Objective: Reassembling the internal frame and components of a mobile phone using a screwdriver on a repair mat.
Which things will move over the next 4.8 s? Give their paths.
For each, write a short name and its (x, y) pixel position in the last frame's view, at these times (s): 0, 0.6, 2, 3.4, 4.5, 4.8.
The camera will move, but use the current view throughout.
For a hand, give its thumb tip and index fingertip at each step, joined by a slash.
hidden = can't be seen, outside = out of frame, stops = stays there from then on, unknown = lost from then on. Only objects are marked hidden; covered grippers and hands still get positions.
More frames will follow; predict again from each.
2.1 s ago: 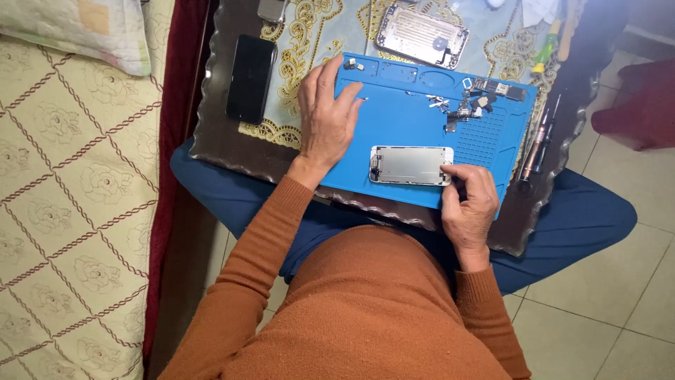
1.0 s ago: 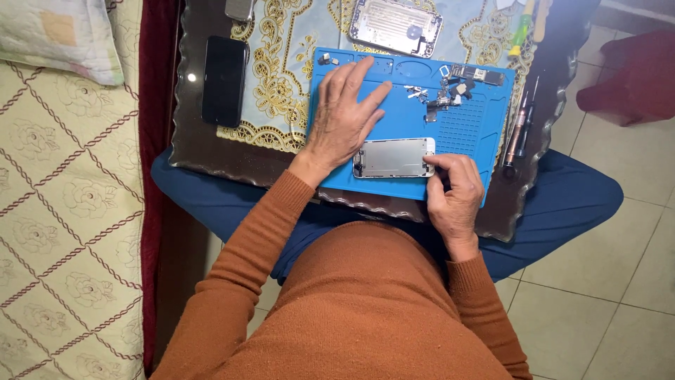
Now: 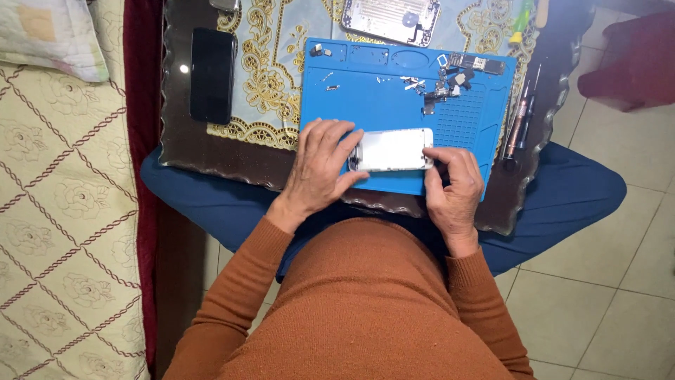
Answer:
white phone screen assembly with metal backplate: (391, 150) (394, 130) (396, 127) (399, 125) (401, 131) (395, 129)
left hand: (371, 175)/(362, 132) (365, 128)/(365, 104) (378, 125)/(374, 122) (383, 123)/(381, 116) (377, 126)/(379, 121) (376, 126)/(377, 121)
right hand: (432, 163)/(426, 150) (429, 162)/(440, 130) (427, 162)/(439, 129) (431, 163)/(443, 135) (434, 161)/(442, 137) (429, 163)/(437, 137)

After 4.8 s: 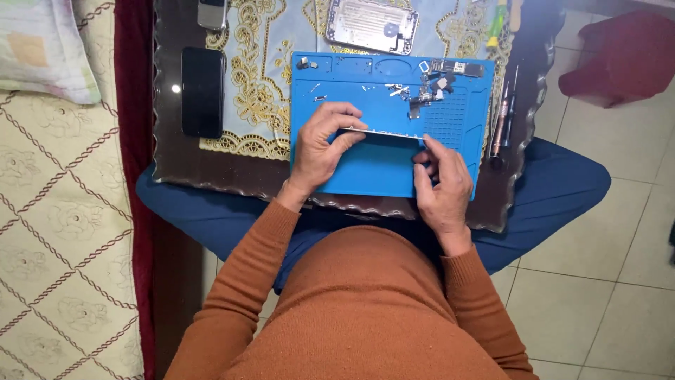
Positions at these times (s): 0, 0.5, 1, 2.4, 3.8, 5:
white phone screen assembly with metal backplate: (382, 133) (381, 131) (374, 125) (366, 141) (363, 152) (365, 152)
rose-gold precision screwdriver: (501, 123) (501, 123) (501, 123) (501, 123) (502, 124) (499, 72)
black precision screwdriver: (510, 114) (510, 114) (510, 114) (510, 114) (510, 114) (515, 69)
left hand: (363, 131)/(364, 126) (362, 129)/(361, 125) (354, 123)/(353, 120) (351, 141)/(350, 141) (362, 171)/(360, 142) (362, 168)/(359, 141)
right hand: (418, 165)/(423, 138) (417, 167)/(423, 140) (406, 175)/(401, 155) (496, 128)/(495, 115) (497, 168)/(511, 153) (487, 108)/(504, 99)

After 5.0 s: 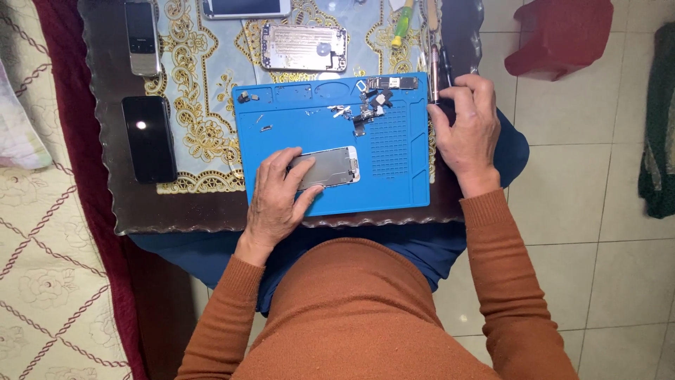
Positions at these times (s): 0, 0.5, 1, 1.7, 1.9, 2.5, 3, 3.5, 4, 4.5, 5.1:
rose-gold precision screwdriver: (433, 72) (435, 74) (435, 74) (449, 105) (468, 132) (413, 171) (396, 174) stops
left hand: (321, 185)/(313, 160) (321, 185)/(312, 160) (320, 185)/(312, 160) (320, 185)/(310, 160) (318, 184)/(308, 162) (304, 153)/(299, 132) (270, 127)/(265, 115) (276, 125)/(260, 103) (276, 162)/(269, 148) (308, 189)/(287, 159) (313, 165)/(295, 134)
right hand: (429, 107)/(443, 97) (452, 107)/(462, 93) (452, 97)/(458, 93) (461, 123)/(469, 122) (492, 142)/(498, 143) (402, 160)/(406, 165) (396, 188)/(395, 169) (395, 189)/(393, 173) (391, 188)/(391, 168) stops

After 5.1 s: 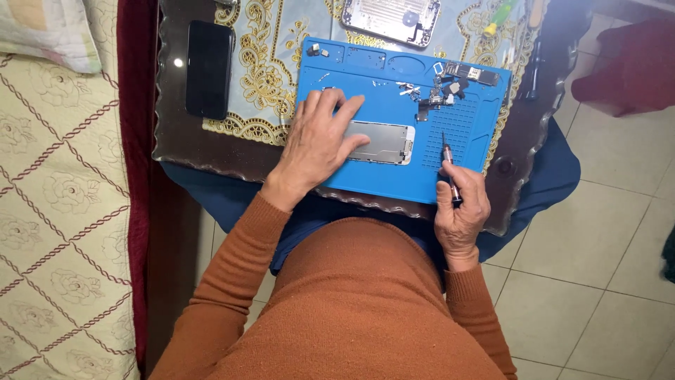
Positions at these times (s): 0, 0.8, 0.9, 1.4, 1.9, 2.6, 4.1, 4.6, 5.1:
left hand: (369, 137)/(360, 101) (376, 125)/(376, 89) (363, 117)/(360, 91) (340, 90)/(331, 62) (332, 90)/(323, 64) (318, 118)/(318, 105) (312, 103)/(309, 90) (325, 104)/(327, 96) (339, 90)/(335, 67)

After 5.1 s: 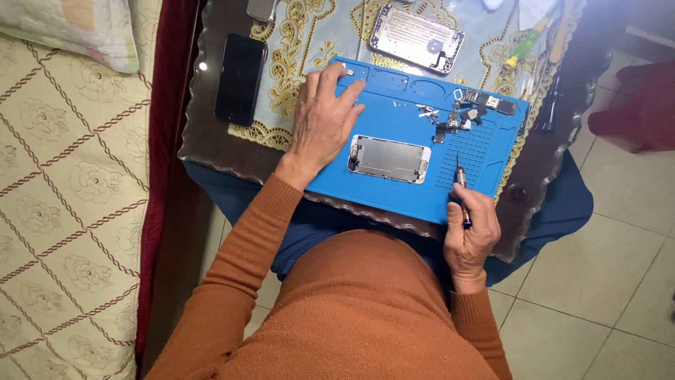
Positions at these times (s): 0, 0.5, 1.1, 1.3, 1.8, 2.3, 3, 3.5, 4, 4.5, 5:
white phone screen assembly with metal backplate: (389, 159) (389, 159) (392, 157) (391, 157) (400, 164) (397, 165) (398, 168) (399, 172) (398, 171) (382, 138) (392, 152)
left hand: (362, 105)/(360, 83) (358, 123)/(359, 113) (375, 174)/(365, 138) (375, 177)/(362, 140) (384, 159)/(382, 149) (383, 160)/(379, 155) (388, 163)/(381, 158) (395, 168)/(390, 165) (396, 166)/(390, 165) (372, 148)/(367, 140) (399, 166)/(387, 151)
right hand: (453, 203)/(456, 187) (451, 202)/(456, 185) (452, 200)/(457, 183) (453, 200)/(457, 183) (451, 200)/(457, 183) (453, 199)/(458, 182) (455, 199)/(458, 181) (454, 199)/(458, 182) (454, 198)/(459, 181) (461, 204)/(464, 187) (437, 202)/(441, 180)

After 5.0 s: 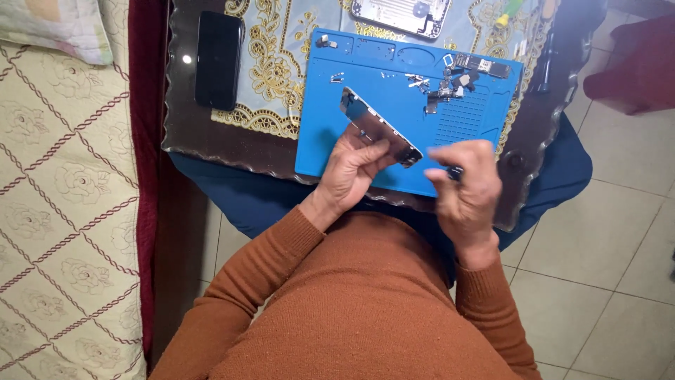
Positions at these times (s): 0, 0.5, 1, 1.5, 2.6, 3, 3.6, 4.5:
white phone screen assembly with metal backplate: (381, 128) (396, 135) (395, 132) (396, 132) (395, 131) (396, 132) (384, 141) (379, 145)
rose-gold precision screwdriver: (451, 171) (444, 156) (449, 157) (453, 156) (451, 144) (451, 146) (450, 145) (442, 144)
left hand: (389, 143)/(376, 127) (379, 132)/(373, 123) (373, 125)/(368, 120) (373, 126)/(368, 121) (370, 125)/(367, 123) (370, 127)/(367, 124) (365, 125)/(360, 109) (357, 118)/(358, 110)
right hand: (429, 174)/(432, 152) (429, 144)/(430, 138) (431, 149)/(437, 130) (440, 142)/(437, 138) (434, 135)/(436, 131) (437, 138)/(437, 132) (435, 137)/(433, 137) (430, 139)/(422, 140)

